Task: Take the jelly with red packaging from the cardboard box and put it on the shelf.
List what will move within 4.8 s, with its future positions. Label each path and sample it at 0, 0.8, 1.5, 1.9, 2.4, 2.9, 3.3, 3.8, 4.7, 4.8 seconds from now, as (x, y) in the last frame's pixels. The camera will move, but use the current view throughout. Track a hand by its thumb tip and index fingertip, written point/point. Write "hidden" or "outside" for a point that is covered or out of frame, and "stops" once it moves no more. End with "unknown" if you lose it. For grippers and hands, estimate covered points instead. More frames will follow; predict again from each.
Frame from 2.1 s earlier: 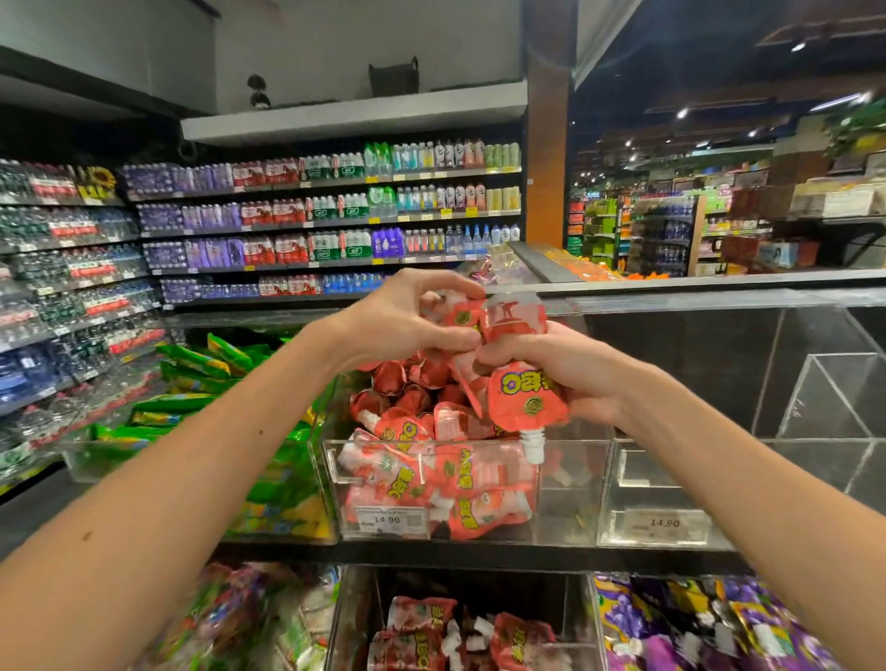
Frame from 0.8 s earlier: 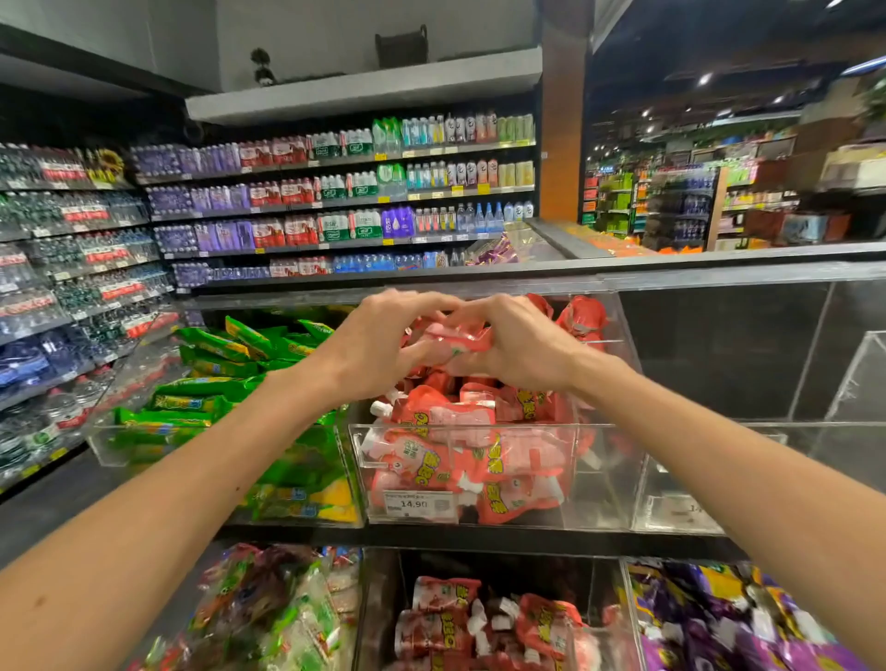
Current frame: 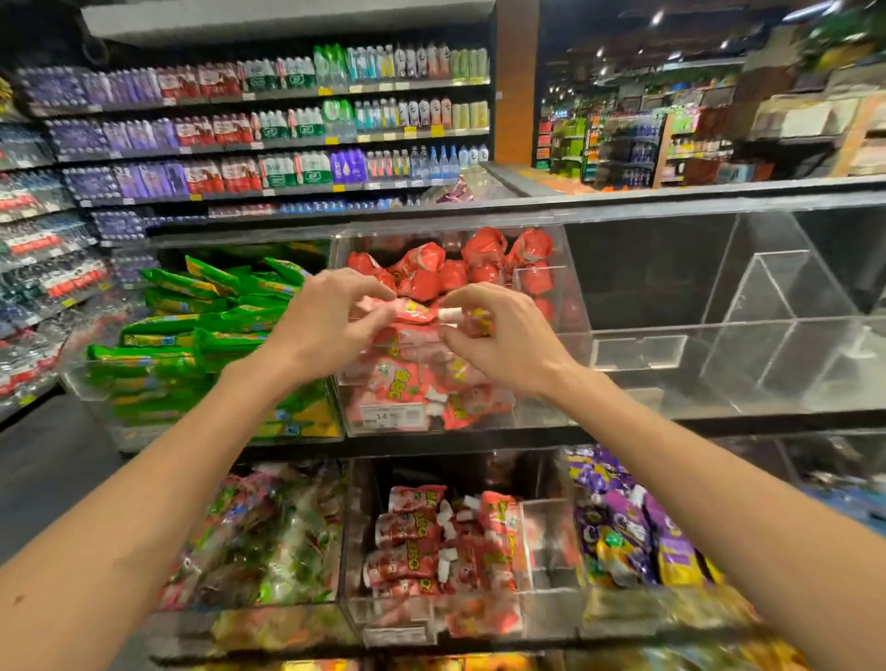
red jelly pouches: (404, 310) hidden hidden hidden hidden hidden hidden hidden hidden (380, 314)
left hand: (394, 306)/(394, 300) outside outside outside outside outside outside outside outside outside
right hand: (441, 329)/(438, 308) outside outside outside outside outside outside outside outside outside

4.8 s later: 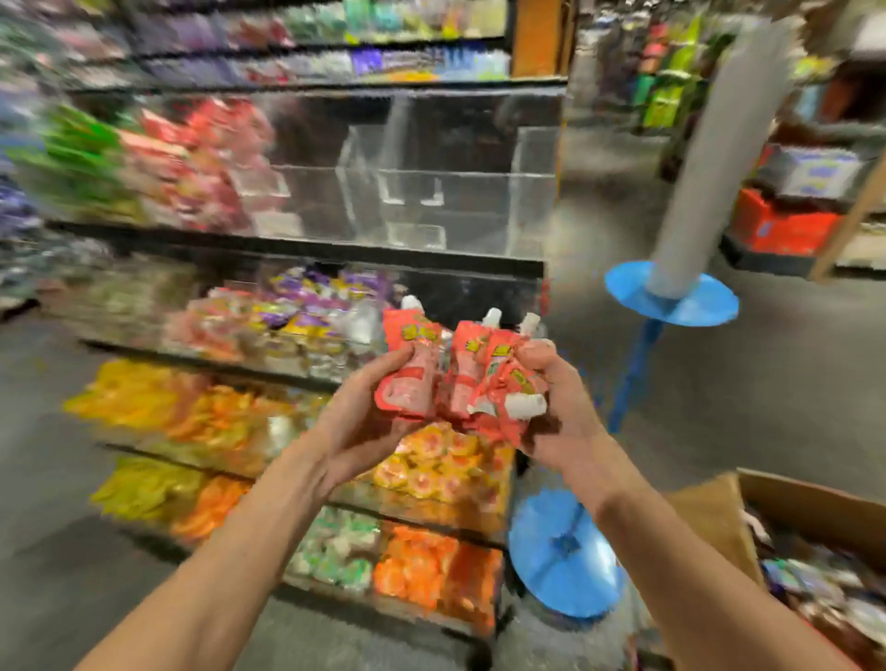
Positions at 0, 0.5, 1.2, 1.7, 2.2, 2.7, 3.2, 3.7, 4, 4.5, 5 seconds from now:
bunch of red jelly pouches: (460, 371) (193, 231) (271, 116) (305, 130) (324, 150) (308, 162) (297, 163) (336, 185) (336, 187) (312, 175) (311, 190)
left hand: (417, 353)/(442, 362) (158, 239)/(154, 240) (215, 105)/(207, 102) (282, 159)/(284, 159) (290, 193)/(292, 197) (285, 140)/(302, 146) (292, 152)/(308, 136) (315, 185)/(338, 179) (291, 202)/(298, 198) (294, 167)/(316, 144) (305, 180)/(314, 175)
right hand: (499, 352)/(482, 330) (148, 191)/(183, 195) (230, 74)/(258, 83) (259, 86)/(274, 84) (276, 114)/(284, 113) (277, 136)/(300, 154) (273, 123)/(297, 149) (312, 165)/(323, 164) (313, 162)/(324, 164) (316, 143)/(317, 167) (316, 187)/(321, 192)

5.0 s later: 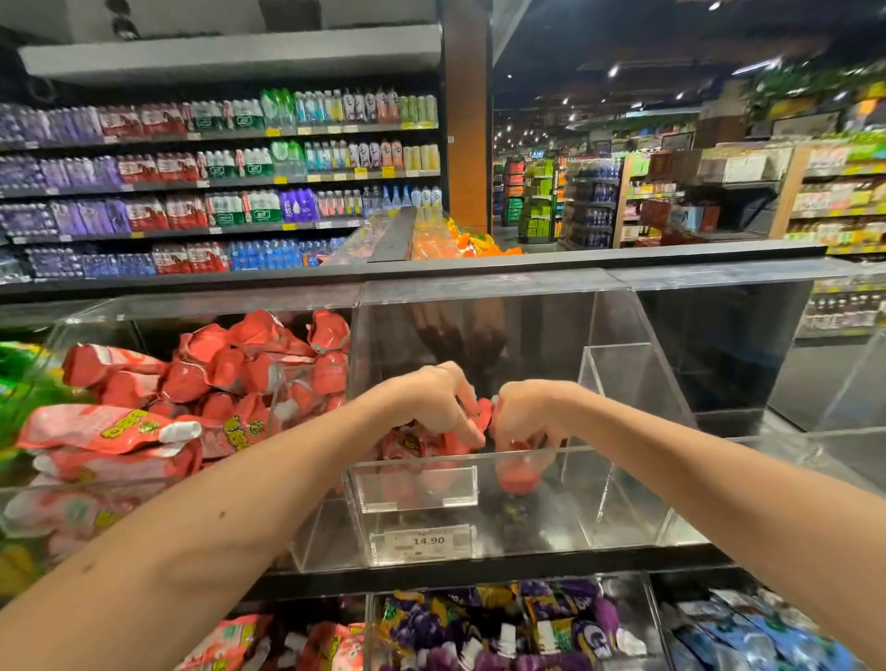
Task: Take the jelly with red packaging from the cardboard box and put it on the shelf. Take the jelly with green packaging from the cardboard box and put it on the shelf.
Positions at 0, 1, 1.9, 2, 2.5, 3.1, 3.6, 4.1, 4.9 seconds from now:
bunch of red jelly pouches: (478, 445) (460, 461) stops
left hand: (486, 440)/(477, 417) (457, 393)/(469, 387) outside unknown
right hand: (504, 449)/(507, 452) (487, 387)/(470, 384) unknown

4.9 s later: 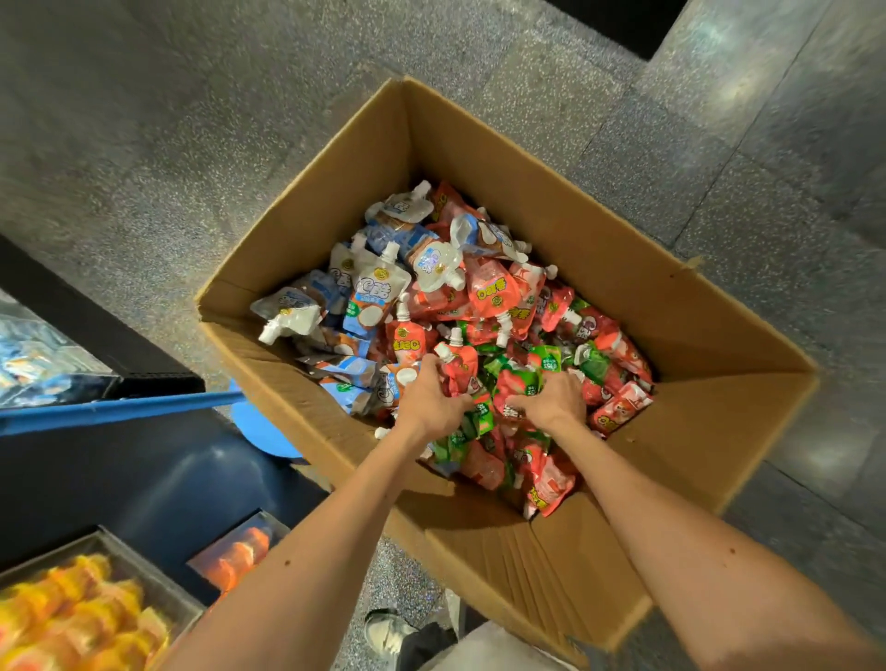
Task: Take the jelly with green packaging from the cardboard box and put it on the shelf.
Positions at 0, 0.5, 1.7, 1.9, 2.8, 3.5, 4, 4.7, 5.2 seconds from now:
bunch of green and red jelly pouches: (491, 385) (369, 456) hidden hidden hidden hidden hidden hidden hidden
left hand: (474, 397)/(451, 371) (306, 551)/(271, 488) unknown
right hand: (504, 396)/(533, 395) (402, 514)/(414, 532) unknown

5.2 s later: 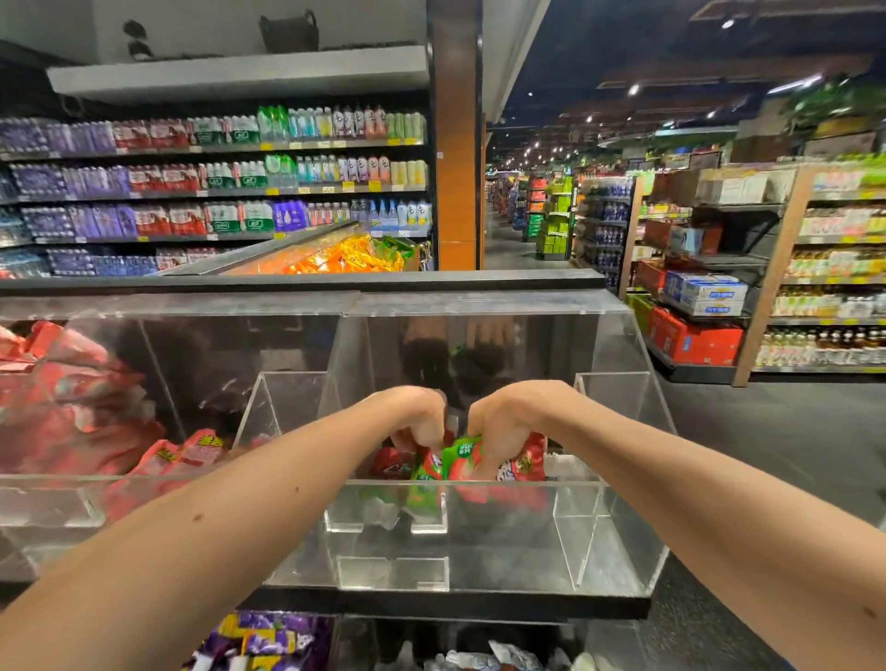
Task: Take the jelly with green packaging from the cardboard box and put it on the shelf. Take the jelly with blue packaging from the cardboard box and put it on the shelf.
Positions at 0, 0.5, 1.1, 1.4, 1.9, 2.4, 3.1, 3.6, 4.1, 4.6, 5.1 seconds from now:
bunch of green and red jelly pouches: (471, 461) (458, 474) (462, 495) (459, 495) (448, 477) stops
left hand: (437, 455)/(427, 433) (440, 464)/(444, 415) (483, 505)/(477, 477) (478, 499)/(469, 479) (445, 414)/(444, 402) outside outside outside outside outside outside
right hand: (468, 489)/(484, 460) (482, 456)/(469, 452) (486, 488)/(495, 481) (488, 488)/(485, 468) (496, 410)/(494, 376) outside outside outside outside outside outside

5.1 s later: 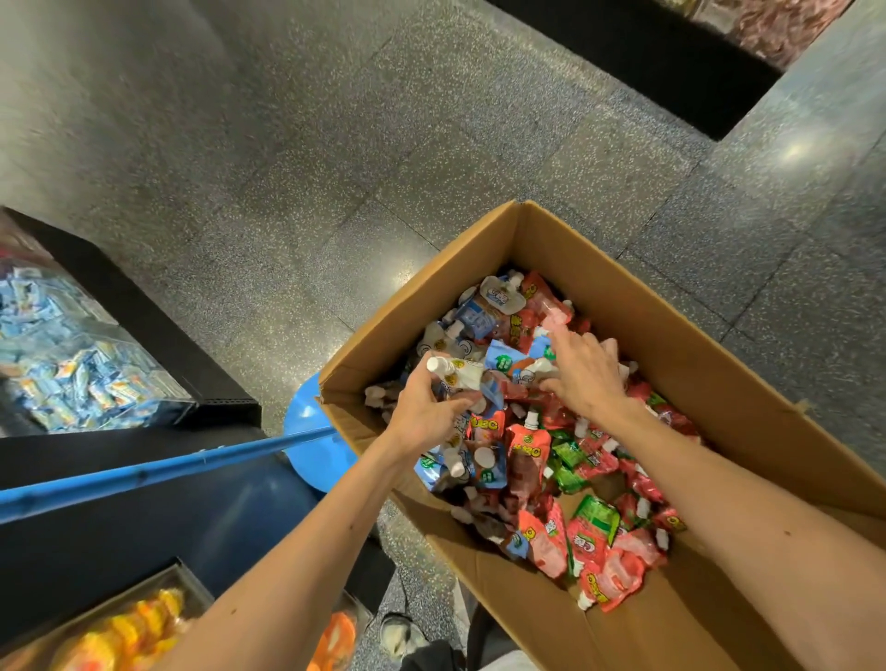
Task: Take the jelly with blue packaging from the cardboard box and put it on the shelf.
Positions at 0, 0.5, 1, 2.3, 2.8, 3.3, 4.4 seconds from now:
bunch of blue and white jelly pouches: (491, 371) (477, 443) outside hidden outside outside outside
left hand: (467, 397)/(463, 373) (437, 430)/(429, 412) outside unknown
right hand: (543, 382)/(556, 337) (536, 456)/(541, 420) outside unknown

